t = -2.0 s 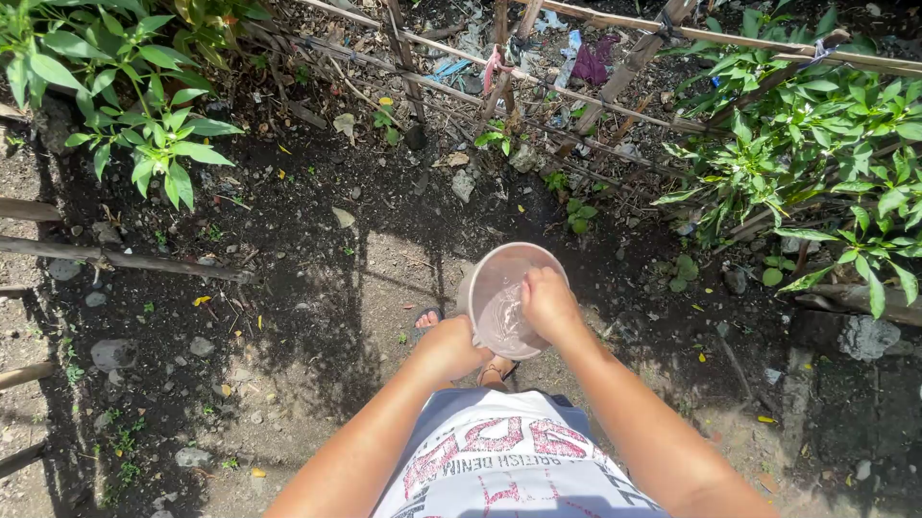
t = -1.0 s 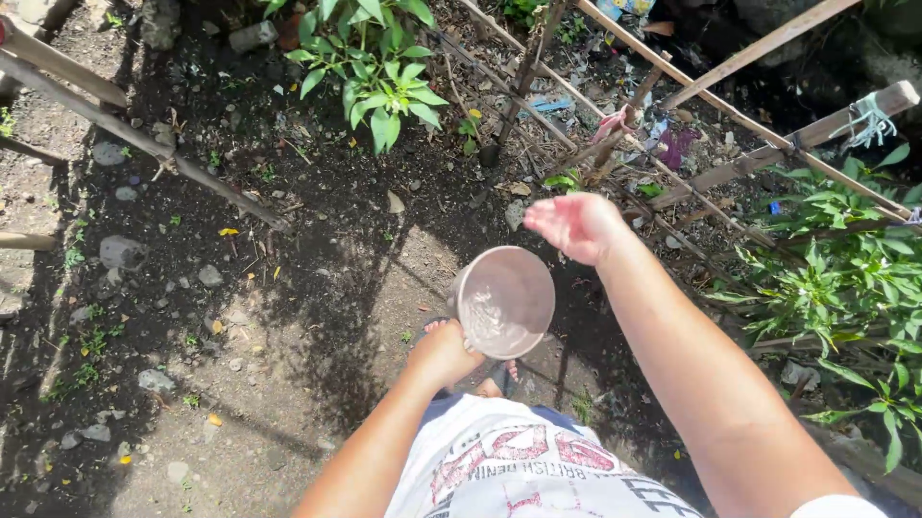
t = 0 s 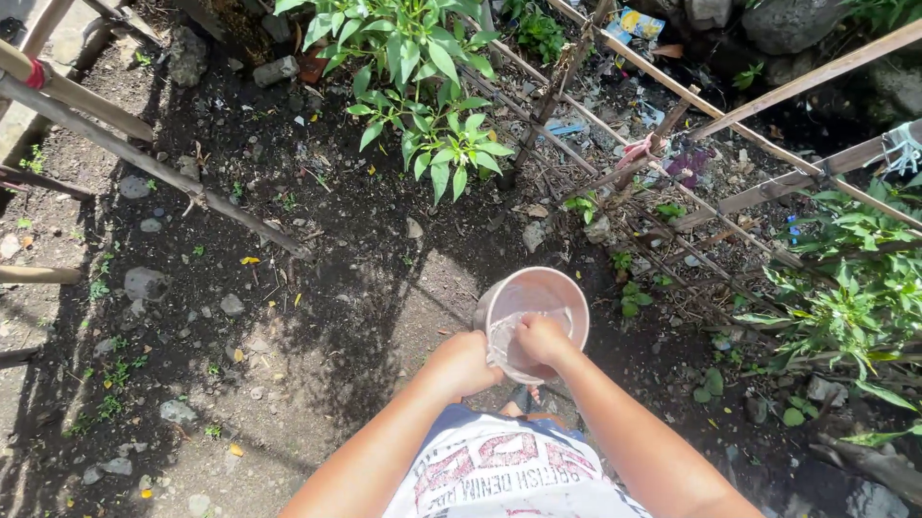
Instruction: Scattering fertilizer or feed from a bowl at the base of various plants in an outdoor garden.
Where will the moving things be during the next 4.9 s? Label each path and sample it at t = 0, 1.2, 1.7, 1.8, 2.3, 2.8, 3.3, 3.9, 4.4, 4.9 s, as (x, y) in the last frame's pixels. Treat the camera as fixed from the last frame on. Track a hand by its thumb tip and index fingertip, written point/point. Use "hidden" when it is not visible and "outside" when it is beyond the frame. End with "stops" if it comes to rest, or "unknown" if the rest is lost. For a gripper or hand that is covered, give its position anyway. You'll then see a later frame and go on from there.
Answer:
pale pink plastic water dipper: (534, 324) (495, 295) (669, 377) (680, 393) (660, 367) (688, 380) (757, 448) (683, 383) (694, 422) outside
left hand: (499, 376)/(487, 357) (468, 348)/(455, 332) (619, 407)/(612, 380) (634, 419)/(621, 389) (629, 406)/(614, 382) (658, 422)/(638, 397) (718, 462)/(696, 438) (652, 420)/(636, 394) (670, 415)/(632, 401) (740, 516)/(689, 485)
right hand: (517, 327)/(519, 328) (530, 255)/(530, 259) (607, 362)/(597, 372) (635, 372)/(628, 376) (866, 293)/(839, 290) (693, 365)/(687, 369) (699, 408)/(695, 413) outside/(904, 300) (712, 418)/(701, 417) (683, 502)/(695, 498)

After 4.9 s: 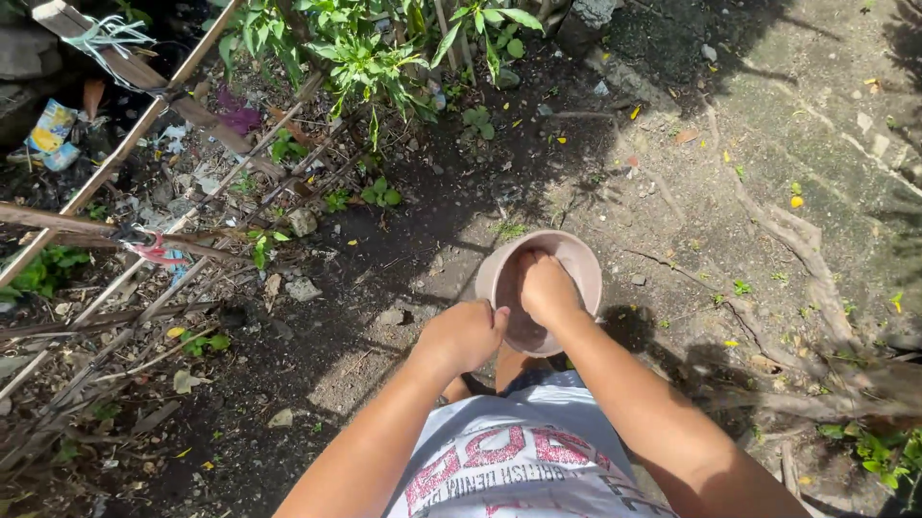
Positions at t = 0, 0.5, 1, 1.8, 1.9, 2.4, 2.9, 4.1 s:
pale pink plastic water dipper: (543, 292) (592, 241) (515, 204) (547, 189) (570, 181) (628, 154) (549, 127) (595, 159)
left hand: (505, 308)/(484, 331) (555, 259)/(533, 281) (496, 237)/(491, 261) (527, 216)/(521, 250) (545, 203)/(532, 232) (596, 171)/(576, 202) (528, 156)/(515, 183) (570, 177)/(549, 206)
right hand: (526, 284)/(526, 267) (557, 250)/(545, 256) (571, 87)/(550, 98) (545, 180)/(548, 181) (556, 182)/(558, 178) (585, 183)/(567, 192) (535, 88)/(520, 104) (578, 175)/(579, 172)

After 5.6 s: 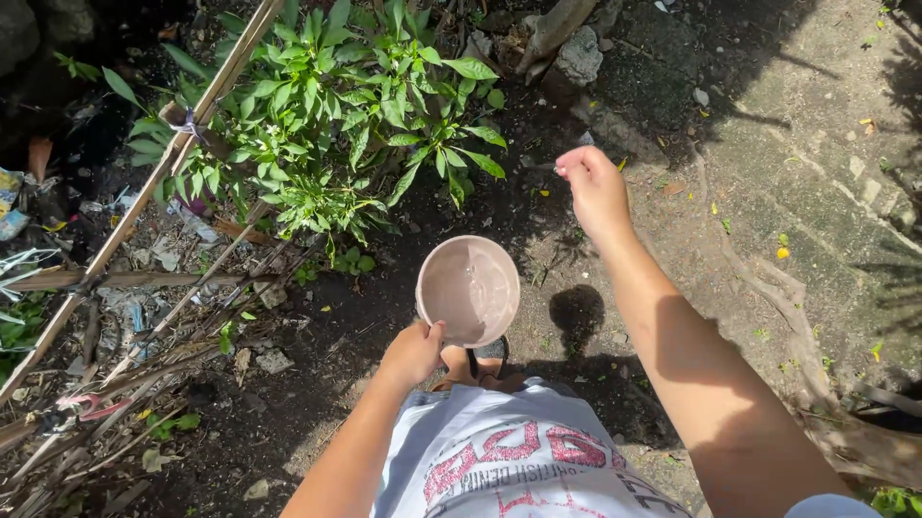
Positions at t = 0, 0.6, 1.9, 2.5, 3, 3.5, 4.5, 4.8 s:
pale pink plastic water dipper: (468, 292) (621, 297) (552, 170) (650, 144) (588, 153) (557, 167) (531, 172) (535, 159)
left hand: (440, 322)/(436, 347) (582, 309)/(554, 314) (541, 206)/(544, 230) (626, 168)/(603, 197) (572, 182)/(558, 206) (546, 201)/(550, 234) (524, 208)/(520, 231) (532, 208)/(518, 222)
right hand: (571, 163)/(560, 164) (589, 294)/(587, 299) outside (599, 184)/(595, 197) (614, 11)/(595, 33) outside (791, 100)/(775, 102) (880, 128)/(859, 126)

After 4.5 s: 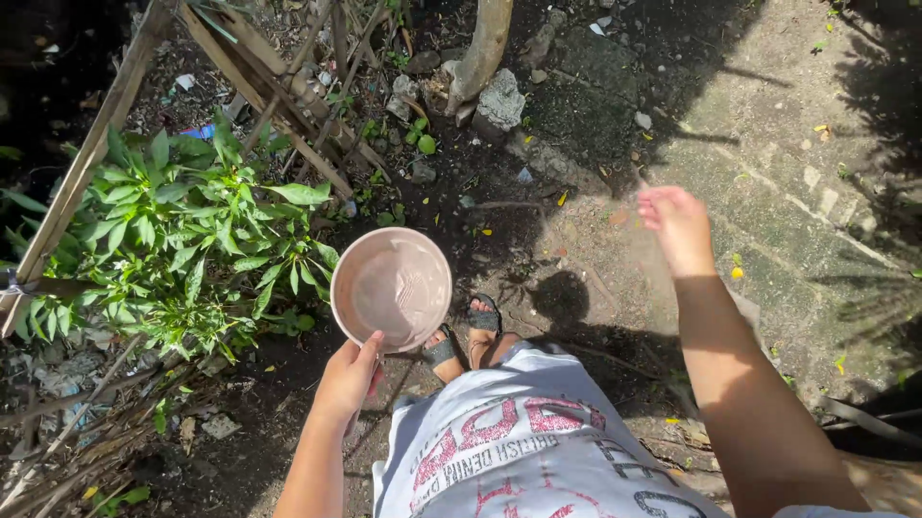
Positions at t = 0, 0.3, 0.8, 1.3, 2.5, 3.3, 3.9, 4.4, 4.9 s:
pale pink plastic water dipper: (390, 289) (395, 274) (440, 195) (553, 131) (393, 192) (439, 111) (437, 126) (385, 171) (412, 124)
left hand: (379, 333)/(383, 351) (391, 329)/(384, 339) (464, 256)/(447, 255) (571, 195)/(533, 188) (432, 239)/(408, 238) (459, 177)/(433, 180) (462, 186)/(429, 183) (424, 218)/(400, 219) (440, 184)/(405, 186)
right hand: (656, 195)/(643, 194) (743, 224)/(725, 219) (668, 96)/(660, 115) (577, 93)/(568, 98) outside (438, 128)/(444, 126) (415, 68)/(418, 77) outside (410, 128)/(417, 126)

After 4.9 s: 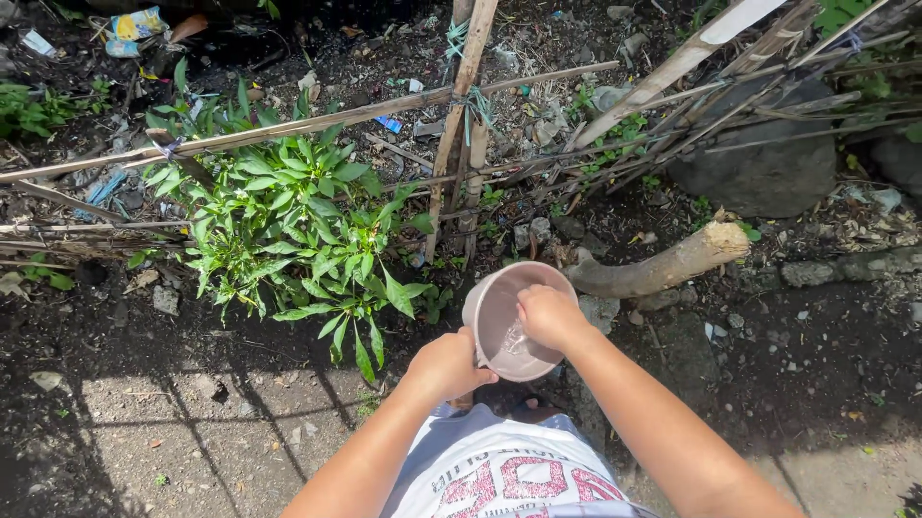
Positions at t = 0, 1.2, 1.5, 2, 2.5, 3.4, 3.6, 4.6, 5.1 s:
pale pink plastic water dipper: (523, 319) (522, 333) (570, 353) (659, 409) (820, 515) outside outside (888, 215) (865, 221)
left hand: (495, 382)/(472, 348) (493, 386)/(476, 360) (534, 389)/(521, 360) (631, 426)/(597, 407) outside/(746, 490) outside outside outside/(862, 266) (908, 268)/(848, 267)
right hand: (519, 306)/(525, 307) (578, 228)/(580, 210) (669, 401)/(675, 390) outside outside outside/(899, 444) outside/(918, 377) outside/(915, 157) outside/(916, 77)

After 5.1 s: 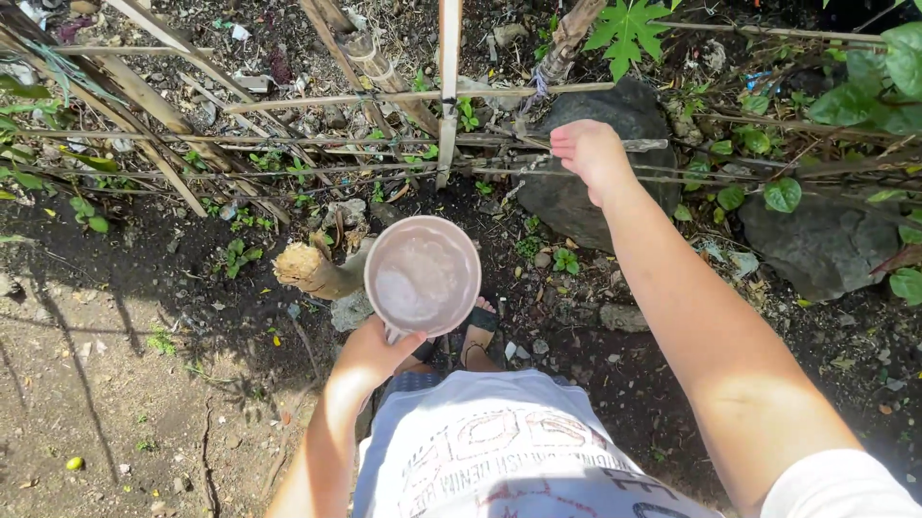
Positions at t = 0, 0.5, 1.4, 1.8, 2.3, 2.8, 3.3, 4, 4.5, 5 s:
pale pink plastic water dipper: (422, 276) (554, 298) (459, 283) (478, 286) (580, 276) (547, 270) (421, 268) (563, 278) (619, 306) (526, 277)
left hand: (420, 335)/(399, 318) (528, 350)/(496, 325) (454, 337)/(425, 324) (469, 338)/(434, 324) (550, 326)/(521, 300) (525, 324)/(490, 303) (422, 320)/(387, 314) (537, 326)/(503, 300) (578, 349)/(559, 310) (505, 326)/(473, 302)
right hand: (571, 135)/(551, 136) (530, 292)/(533, 287) (550, 149)/(540, 156) (556, 180)/(545, 185) (561, 261)/(562, 263) (544, 247)/(529, 254) (559, 119)/(540, 129) (547, 259)/(549, 253) (583, 296)/(563, 292) (590, 252)/(565, 254)

